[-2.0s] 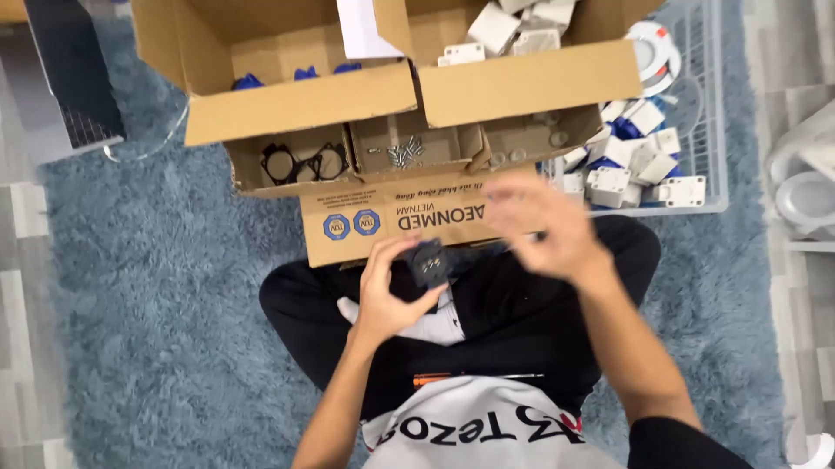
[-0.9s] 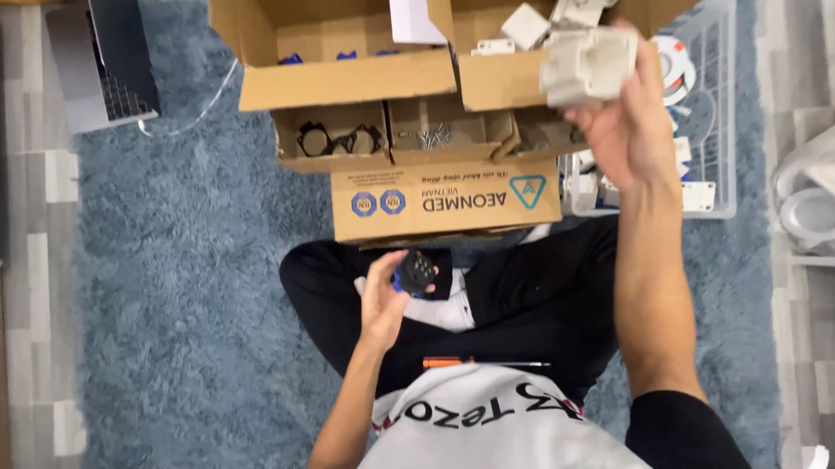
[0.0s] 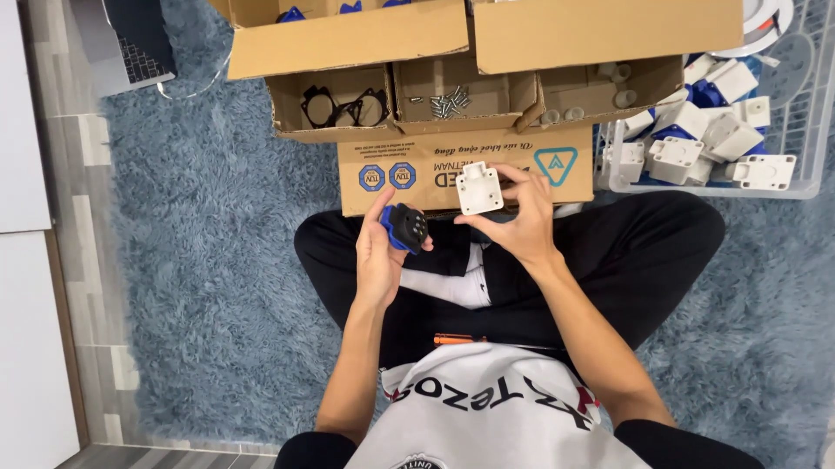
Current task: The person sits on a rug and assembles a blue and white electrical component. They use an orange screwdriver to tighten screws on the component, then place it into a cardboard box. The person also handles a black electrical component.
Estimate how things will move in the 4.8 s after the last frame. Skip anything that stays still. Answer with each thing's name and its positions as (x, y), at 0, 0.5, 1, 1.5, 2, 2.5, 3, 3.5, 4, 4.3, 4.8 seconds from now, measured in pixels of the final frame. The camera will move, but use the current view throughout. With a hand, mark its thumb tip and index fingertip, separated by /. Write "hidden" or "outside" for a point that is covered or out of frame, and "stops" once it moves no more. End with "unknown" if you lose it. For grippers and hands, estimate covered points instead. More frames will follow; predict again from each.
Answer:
blue socket cover with black terminal block: (404, 228) (432, 219) (474, 191) (477, 191) (465, 229) (460, 243) (462, 247) (462, 244) (459, 247) (455, 257) (440, 266)
white plastic socket housing: (479, 190) (475, 192) (490, 191) (478, 194) (464, 198) (458, 211) (457, 218) (458, 217) (460, 215) (455, 227) (447, 234)
left hand: (374, 225)/(391, 192) (459, 249)/(425, 180) (500, 209)/(477, 161) (494, 218)/(467, 151) (466, 221)/(462, 170) (477, 251)/(458, 184) (466, 255)/(456, 200) (477, 259)/(452, 189) (475, 272)/(443, 181) (472, 277)/(441, 203) (452, 280)/(426, 217)
right hand: (460, 210)/(501, 199) (462, 212)/(499, 202) (479, 200)/(498, 204) (475, 203)/(498, 206) (466, 218)/(491, 230) (463, 248)/(492, 244) (462, 265)/(492, 246) (459, 262)/(499, 234) (473, 283)/(500, 225) (554, 163)/(566, 124) (567, 74)/(597, 107)

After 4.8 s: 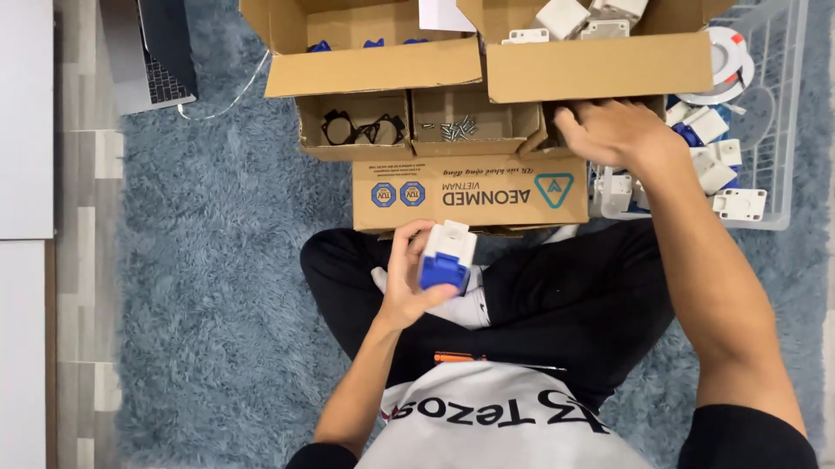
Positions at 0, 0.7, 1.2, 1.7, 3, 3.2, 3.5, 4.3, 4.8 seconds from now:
blue socket cover with black terminal block: (444, 274) (422, 252) (435, 259) (451, 268) (487, 297) (492, 275) (474, 212) (473, 200) (468, 203)
white plastic socket housing: (451, 242) (447, 234) (451, 237) (458, 241) (497, 268) (487, 249) (456, 204) (462, 203) (453, 208)
small white round plug: hidden hidden (501, 229) (489, 246) hidden hidden hidden hidden hidden
orange screwdriver: (478, 358) (478, 358) (478, 358) (478, 358) (478, 358) (478, 358) (462, 355) (464, 349) (604, 274)
left hand: (455, 286)/(432, 228) (422, 262)/(425, 222) (433, 265)/(428, 217) (458, 278)/(443, 218) (501, 288)/(511, 264) (499, 281)/(486, 226) (490, 219)/(459, 191) (460, 211)/(443, 179) (419, 285)/(413, 276)
right hand: (560, 107)/(585, 137) (591, 115)/(588, 106) (505, 235)/(503, 225) (490, 252)/(487, 247) (513, 224)/(511, 267) (500, 246)/(495, 274) (463, 353)/(466, 351) (459, 360)/(455, 346) (643, 284)/(631, 268)

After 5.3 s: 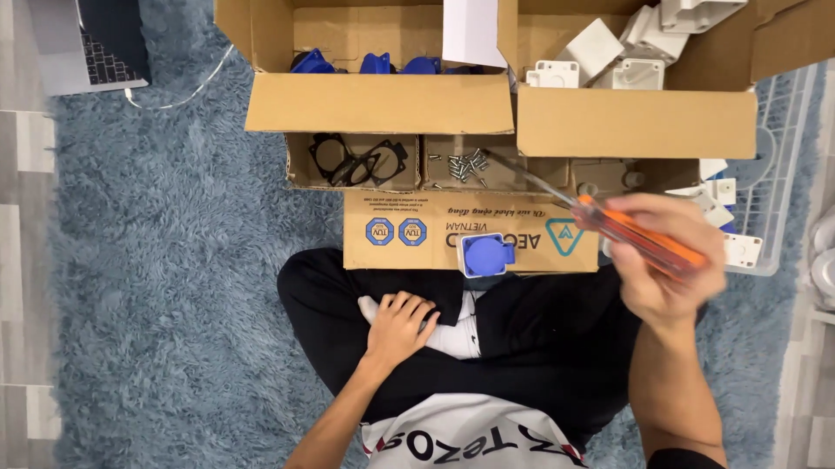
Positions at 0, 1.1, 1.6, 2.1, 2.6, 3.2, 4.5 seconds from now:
orange screwdriver: (600, 219) (677, 308) (644, 375) (643, 379) (705, 396) (665, 336) (647, 323)
small silver screw: hidden (496, 236) (464, 343) (473, 342) (528, 380) (553, 327) (556, 320)
left hand: (437, 313)/(431, 306) (441, 329)/(443, 321) (470, 350)/(471, 331) (463, 338)/(474, 325) (504, 346)/(513, 323) (490, 288)/(495, 253) (499, 291)/(494, 256)
right hand: (620, 244)/(635, 221) (748, 335)/(749, 308) (721, 386)/(711, 357) (702, 391)/(726, 363) (732, 373)/outside (624, 281)/(685, 245) (587, 289)/(613, 238)

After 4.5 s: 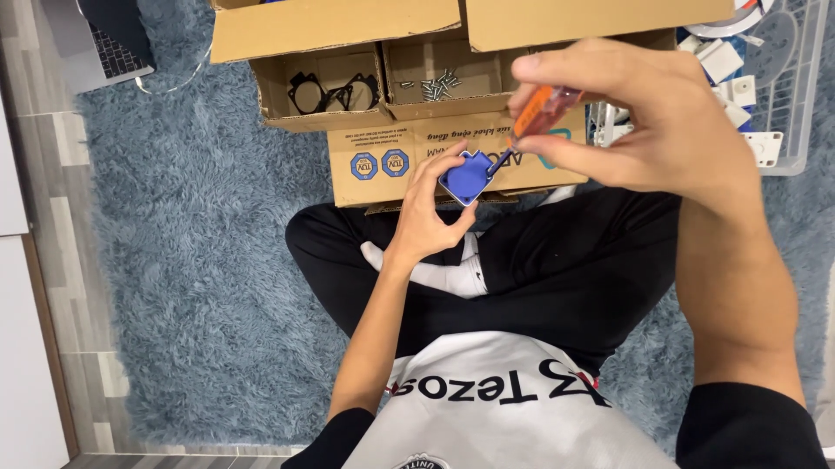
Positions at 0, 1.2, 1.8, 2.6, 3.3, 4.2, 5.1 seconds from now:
orange screwdriver: (531, 121) (538, 131) (526, 136) stops
right hand: (520, 145)/(520, 69) (489, 140)/(528, 74) (550, 138)/(521, 90) (484, 161)/(514, 78) (482, 148)/(509, 91) (482, 142)/(514, 91) (503, 151)/(499, 105)

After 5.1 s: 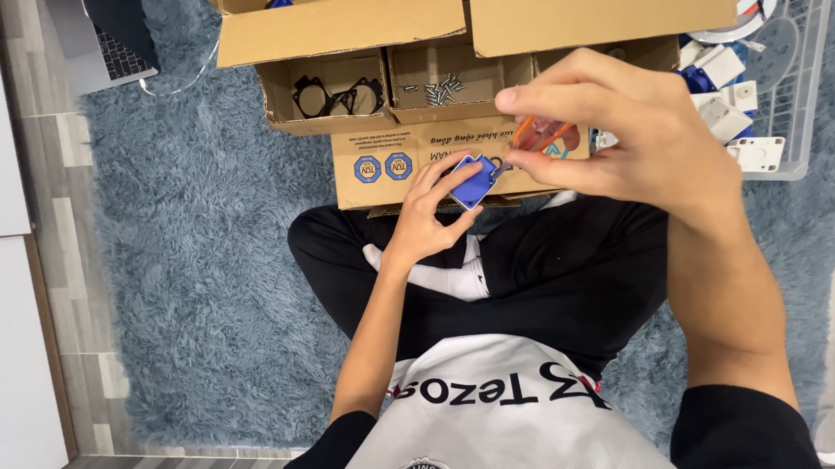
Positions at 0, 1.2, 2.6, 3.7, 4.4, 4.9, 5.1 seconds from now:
blue socket cover with black terminal block: (472, 181) (468, 156) (467, 160) (467, 160) (469, 171) stops
white plastic socket housing: (465, 197) (468, 174) (467, 178) (467, 178) (468, 189) stops
orange screwdriver: (532, 138) (619, 88) (631, 176) (634, 243) (615, 140) (573, 125) (553, 131)
small silver screw: hidden hidden (462, 146) (465, 249) (502, 189) (503, 175) (504, 175)
left hand: (480, 207)/(479, 166) (492, 183)/(470, 141) (437, 219)/(439, 206) (465, 249)/(466, 246) (478, 193)/(463, 150) (480, 200)/(462, 155) (480, 200)/(463, 156)
right hand: (507, 151)/(503, 105) (671, 108)/(732, 80) (692, 185)/(734, 179) (697, 257)/(749, 225) (660, 130)/(738, 61) (585, 123)/(628, 51) (565, 143)/(579, 64)

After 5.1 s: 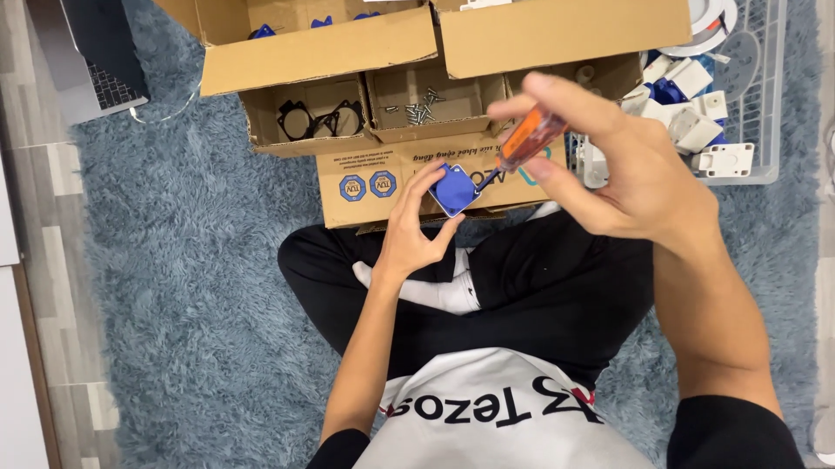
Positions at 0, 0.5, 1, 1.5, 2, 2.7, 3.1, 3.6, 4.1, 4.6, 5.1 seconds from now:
right hand: (533, 157)/(537, 86) (479, 162)/(514, 94) (529, 165)/(508, 95) (469, 169)/(523, 95) (545, 155)/(524, 80) (492, 167)/(503, 101) (497, 170)/(497, 105) (504, 163)/(497, 98) (481, 165)/(508, 105) (527, 167)/(491, 99) (474, 157)/(513, 101)

